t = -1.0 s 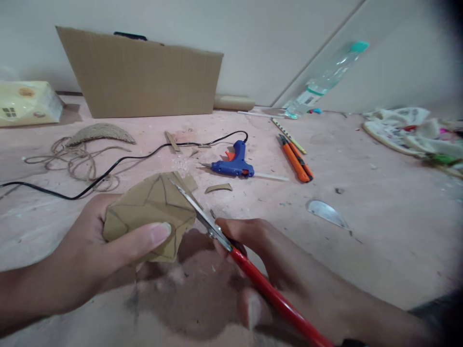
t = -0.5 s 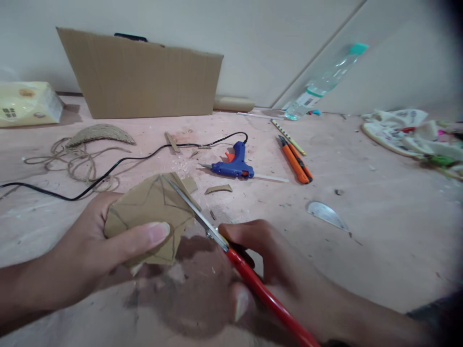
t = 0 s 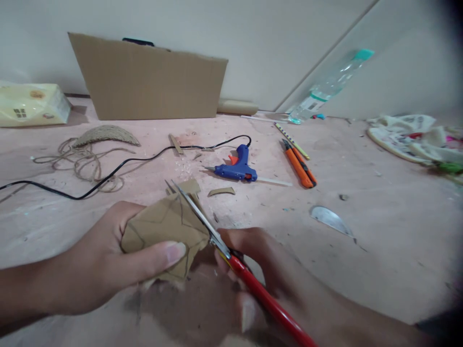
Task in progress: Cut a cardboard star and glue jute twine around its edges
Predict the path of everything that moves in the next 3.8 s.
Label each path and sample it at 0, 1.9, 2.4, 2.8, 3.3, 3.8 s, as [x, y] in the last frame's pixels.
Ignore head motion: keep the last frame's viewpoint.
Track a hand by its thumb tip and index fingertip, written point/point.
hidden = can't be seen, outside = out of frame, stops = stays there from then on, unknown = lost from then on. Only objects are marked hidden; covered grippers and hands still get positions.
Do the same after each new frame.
cardboard piece with drawn star: [165, 231] [146, 190] [135, 192] [140, 193] stops
red and yellow scissors: hidden [243, 239] [218, 253] [223, 254] stops
left hand: [185, 247]/[167, 267] [179, 205]/[167, 215] [157, 210]/[135, 242] [166, 209]/[143, 245] [160, 214]/[152, 242] [165, 214]/[148, 246]

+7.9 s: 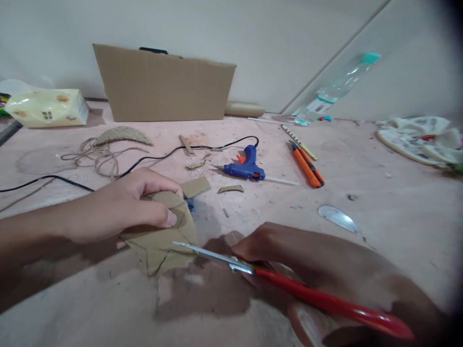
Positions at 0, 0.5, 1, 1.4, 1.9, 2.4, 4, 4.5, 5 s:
cardboard piece with drawn star: [162, 232] [163, 242] [166, 242] [165, 244] [159, 231] [161, 242] hidden hidden [168, 186]
red and yellow scissors: hidden [261, 280] [260, 282] [256, 287] [244, 284] [245, 290] [235, 281] [236, 285] [254, 189]
left hand: [181, 220]/[168, 229] [183, 228]/[171, 231] [187, 227]/[174, 232] [187, 234]/[169, 235] [184, 224]/[174, 229] [180, 231]/[172, 238] unknown

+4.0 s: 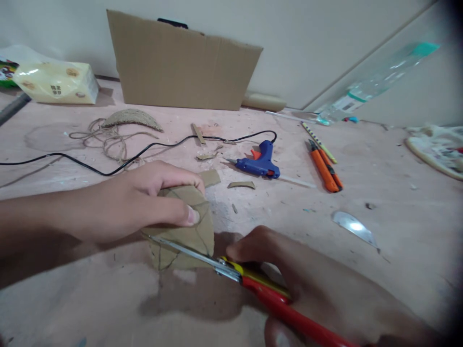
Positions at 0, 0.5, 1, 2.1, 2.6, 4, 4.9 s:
cardboard piece with drawn star: hidden hidden [180, 174] [191, 162] [189, 167] hidden hidden
red and yellow scissors: [246, 280] [245, 283] [268, 186] [267, 230] [268, 231] [268, 240] [265, 240]
right hand: [225, 335]/[267, 299] [231, 335]/[268, 298] [264, 188]/[276, 194] [249, 270]/[251, 242] [259, 281]/[255, 246] [231, 267]/[268, 261] [237, 270]/[246, 261]

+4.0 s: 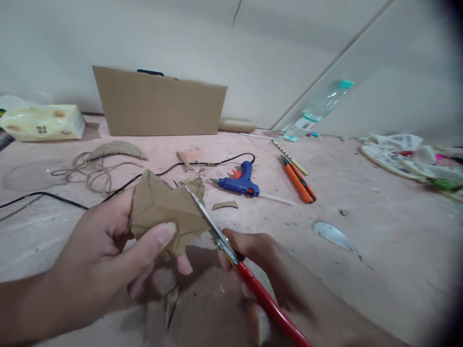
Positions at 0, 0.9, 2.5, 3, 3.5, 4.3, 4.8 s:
cardboard piece with drawn star: hidden hidden [153, 246] [156, 260] [157, 262] [158, 266] [158, 270]
red and yellow scissors: [240, 266] [238, 266] hidden [251, 304] [248, 305] [244, 303] [244, 303]
right hand: [204, 303]/[245, 289] [208, 306]/[226, 291] unknown

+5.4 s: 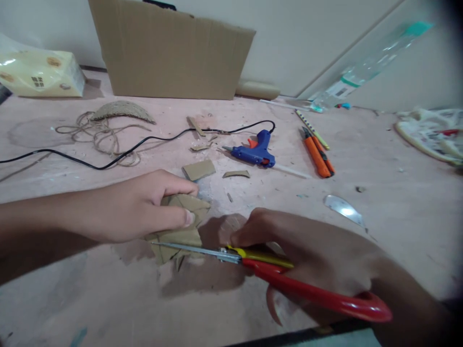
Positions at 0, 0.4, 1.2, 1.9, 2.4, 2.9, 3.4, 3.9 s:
cardboard piece with drawn star: [177, 227] [183, 235] [166, 174] [195, 211] [176, 184] [174, 187] [167, 173] [175, 181]
red and yellow scissors: [250, 262] [255, 272] [268, 192] [259, 166] [259, 166] [248, 176] [269, 195] [261, 218]
small cardboard scrap: hidden hidden hidden [262, 192] [230, 204] [210, 212] [210, 212] hidden
left hand: [197, 215]/[190, 230] [200, 227]/[186, 236] [177, 158]/[153, 173] [210, 203]/[194, 207] [191, 200]/[172, 196] [190, 201]/[173, 206] [184, 185]/[171, 197] [194, 191]/[181, 210]
right hand: [241, 280]/[252, 279] [246, 296]/[245, 279] [259, 191]/[269, 205] [245, 191]/[262, 221] [245, 223]/[235, 227] [257, 191]/[257, 184] [251, 240]/[231, 209] [247, 265]/[223, 219]

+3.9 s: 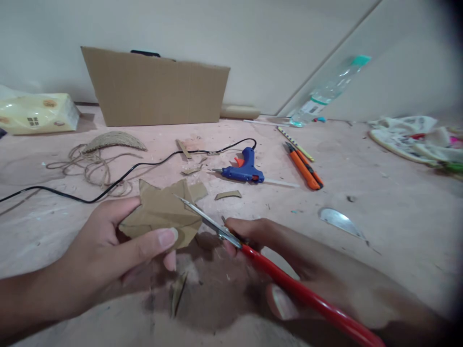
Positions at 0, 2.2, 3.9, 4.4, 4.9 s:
cardboard piece with drawn star: [162, 214] [165, 215] hidden hidden [178, 219]
red and yellow scissors: [249, 253] [246, 255] [246, 272] [270, 261] [279, 280]
left hand: [180, 227]/[171, 243] [184, 235]/[167, 253] unknown
right hand: [244, 304]/[217, 247] [236, 287]/[244, 278] [235, 316]/[268, 299] [258, 300]/[261, 274] [246, 287]/[246, 278]

